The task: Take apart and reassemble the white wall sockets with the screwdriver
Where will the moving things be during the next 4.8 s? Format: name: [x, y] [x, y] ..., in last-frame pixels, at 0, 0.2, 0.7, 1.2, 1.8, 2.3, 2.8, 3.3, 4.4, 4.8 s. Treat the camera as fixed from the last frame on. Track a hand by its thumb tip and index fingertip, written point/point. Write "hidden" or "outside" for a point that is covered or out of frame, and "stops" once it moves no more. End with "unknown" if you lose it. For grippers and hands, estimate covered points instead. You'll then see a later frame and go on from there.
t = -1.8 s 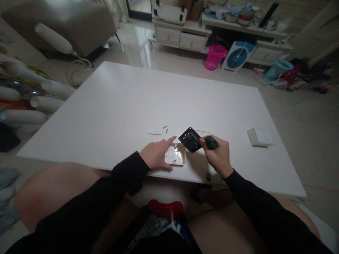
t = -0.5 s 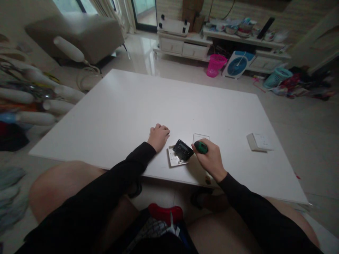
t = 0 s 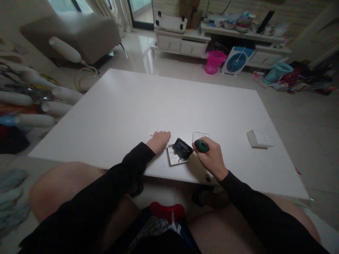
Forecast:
green-handled screwdriver: [201, 145] [201, 146] [200, 147] [197, 148] [197, 148] [196, 149] [197, 149] [195, 151] stops
small white switch plates: [156, 131] [156, 131] [156, 131] [156, 132] [161, 136] [163, 138] [165, 138] [173, 156] [172, 154] [169, 156]
small metal screws: hidden [169, 139] [172, 149] [175, 159] [175, 159] [175, 159] [175, 159] hidden hidden hidden
left hand: [165, 140]/[169, 140] [168, 143]/[171, 141] [176, 158]/[180, 155] [163, 136]/[161, 128] [160, 143]/[161, 132] [159, 143]/[159, 137] [160, 138]/[160, 139] [168, 153]/[171, 156] [169, 148]/[173, 150] [172, 146]/[171, 145]
right hand: [195, 146]/[196, 148] [195, 146]/[196, 148] [195, 148]/[195, 148] [194, 149]/[194, 149] [195, 150]/[194, 150] [195, 151]/[194, 151] [196, 151]/[193, 151] [194, 153]/[191, 152] stops

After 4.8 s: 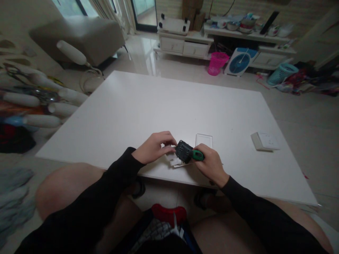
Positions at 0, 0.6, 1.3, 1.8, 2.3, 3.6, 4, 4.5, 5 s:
green-handled screwdriver: [197, 155] [197, 155] [201, 151] [213, 139] [209, 139] [196, 162] [196, 161] [198, 155] [199, 155]
white socket cover frame: [204, 141] [204, 141] [204, 141] [204, 141] [203, 144] [185, 150] [183, 147] [184, 149] [184, 153]
left hand: [176, 148]/[175, 148] [175, 162]/[182, 166] [176, 171]/[179, 163] [177, 165]/[179, 160] [164, 151]/[170, 148] [168, 142]/[169, 143] [171, 146]/[175, 144] [178, 152]/[181, 151] [182, 163]/[182, 158]
right hand: [196, 157]/[193, 156] [197, 157]/[193, 156] [199, 153]/[197, 153] [211, 141]/[210, 140] [210, 142]/[208, 140] [199, 160]/[194, 157] [199, 160]/[191, 155] [201, 156]/[193, 151] [200, 156]/[193, 150]

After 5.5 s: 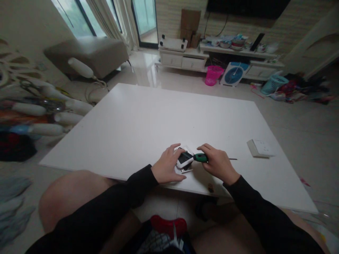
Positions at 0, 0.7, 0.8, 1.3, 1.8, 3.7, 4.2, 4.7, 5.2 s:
green-handled screwdriver: [201, 157] [209, 155] [209, 155] [207, 156] [206, 155] [237, 137] [226, 145] [212, 154] [194, 167]
black socket module: [184, 159] [185, 159] [184, 158] [146, 125] [113, 113] [110, 111] stops
open white socket back box: [185, 169] [185, 169] [184, 168] [148, 132] [117, 119] [111, 117] stops
white socket cover frame: [185, 160] [187, 161] [186, 161] [147, 125] [113, 113] hidden [107, 116] stops
white wall socket with back box: [260, 148] [260, 148] [260, 148] [260, 148] [260, 148] hidden hidden hidden [183, 160]
white socket cover frame: [264, 147] [264, 147] [264, 147] [264, 147] [264, 147] hidden hidden hidden [190, 160]
left hand: [184, 178]/[186, 154] [186, 173]/[190, 158] [186, 172]/[189, 157] [147, 134]/[147, 122] [117, 120]/[113, 109] [117, 114]/[111, 102] [177, 164]/[180, 160] [173, 160]/[177, 156] [185, 175]/[186, 147]
right hand: [205, 160]/[197, 152] [212, 157]/[204, 150] [212, 156]/[204, 150] [209, 156]/[202, 151] [207, 157]/[201, 154] [240, 141]/[234, 137] unknown

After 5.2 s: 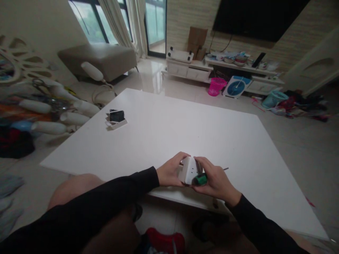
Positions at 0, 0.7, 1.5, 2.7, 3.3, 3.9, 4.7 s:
green-handled screwdriver: [200, 180] [200, 184] [201, 184] [200, 177] [199, 179] [198, 182] [202, 199]
white wall socket with back box: [188, 171] [183, 174] [183, 181] [178, 190] [178, 191] [179, 187] [181, 188]
white socket cover frame: [192, 170] [189, 175] [189, 183] [184, 190] [185, 192] [184, 188] [188, 192]
left hand: [191, 188]/[192, 158] [185, 192]/[191, 161] [187, 202]/[191, 164] [188, 197]/[189, 175] [187, 197]/[189, 177] [190, 199]/[191, 179] [187, 210]/[194, 175]
right hand: [194, 184]/[193, 160] [190, 192]/[188, 162] [187, 201]/[189, 167] [187, 183]/[190, 178] [186, 189]/[194, 180] [187, 189]/[195, 181] [196, 188]/[191, 185]

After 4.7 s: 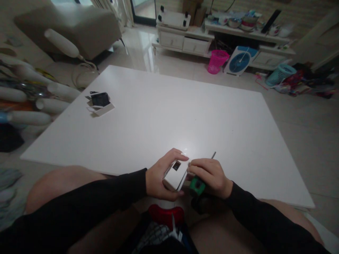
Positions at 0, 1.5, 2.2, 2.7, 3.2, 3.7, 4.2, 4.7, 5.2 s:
green-handled screwdriver: [198, 186] [191, 188] [210, 161] [207, 146] [208, 149] [231, 131] [222, 138] [219, 140] [220, 144]
white wall socket with back box: [176, 174] [177, 179] [167, 147] [170, 147] [172, 149] [179, 151] [182, 154] stops
white socket cover frame: [183, 178] [184, 181] [191, 159] [202, 143] [206, 144] [209, 146] stops
left hand: [182, 197]/[189, 161] [179, 195]/[190, 170] [167, 144]/[170, 131] [166, 139]/[173, 139] [175, 146]/[171, 141] [182, 163]/[175, 140] [179, 164]/[177, 145] [182, 165]/[187, 145] [181, 165]/[187, 145]
right hand: [192, 174]/[187, 172] [187, 177]/[185, 178] [204, 156]/[204, 158] [212, 146]/[209, 147] [208, 150]/[210, 150] [226, 132]/[231, 124] [217, 142]/[224, 129] [213, 145]/[220, 132] [207, 149]/[220, 139]

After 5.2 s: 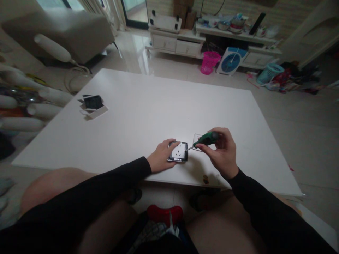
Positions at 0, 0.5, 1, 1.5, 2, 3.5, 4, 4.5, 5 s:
green-handled screwdriver: [208, 139] [203, 137] [201, 137] [206, 139] [206, 138] [204, 136] stops
right hand: [196, 144]/[208, 135] [196, 144]/[202, 135] [196, 145]/[203, 133] [193, 146]/[205, 131] [193, 146]/[203, 131] stops

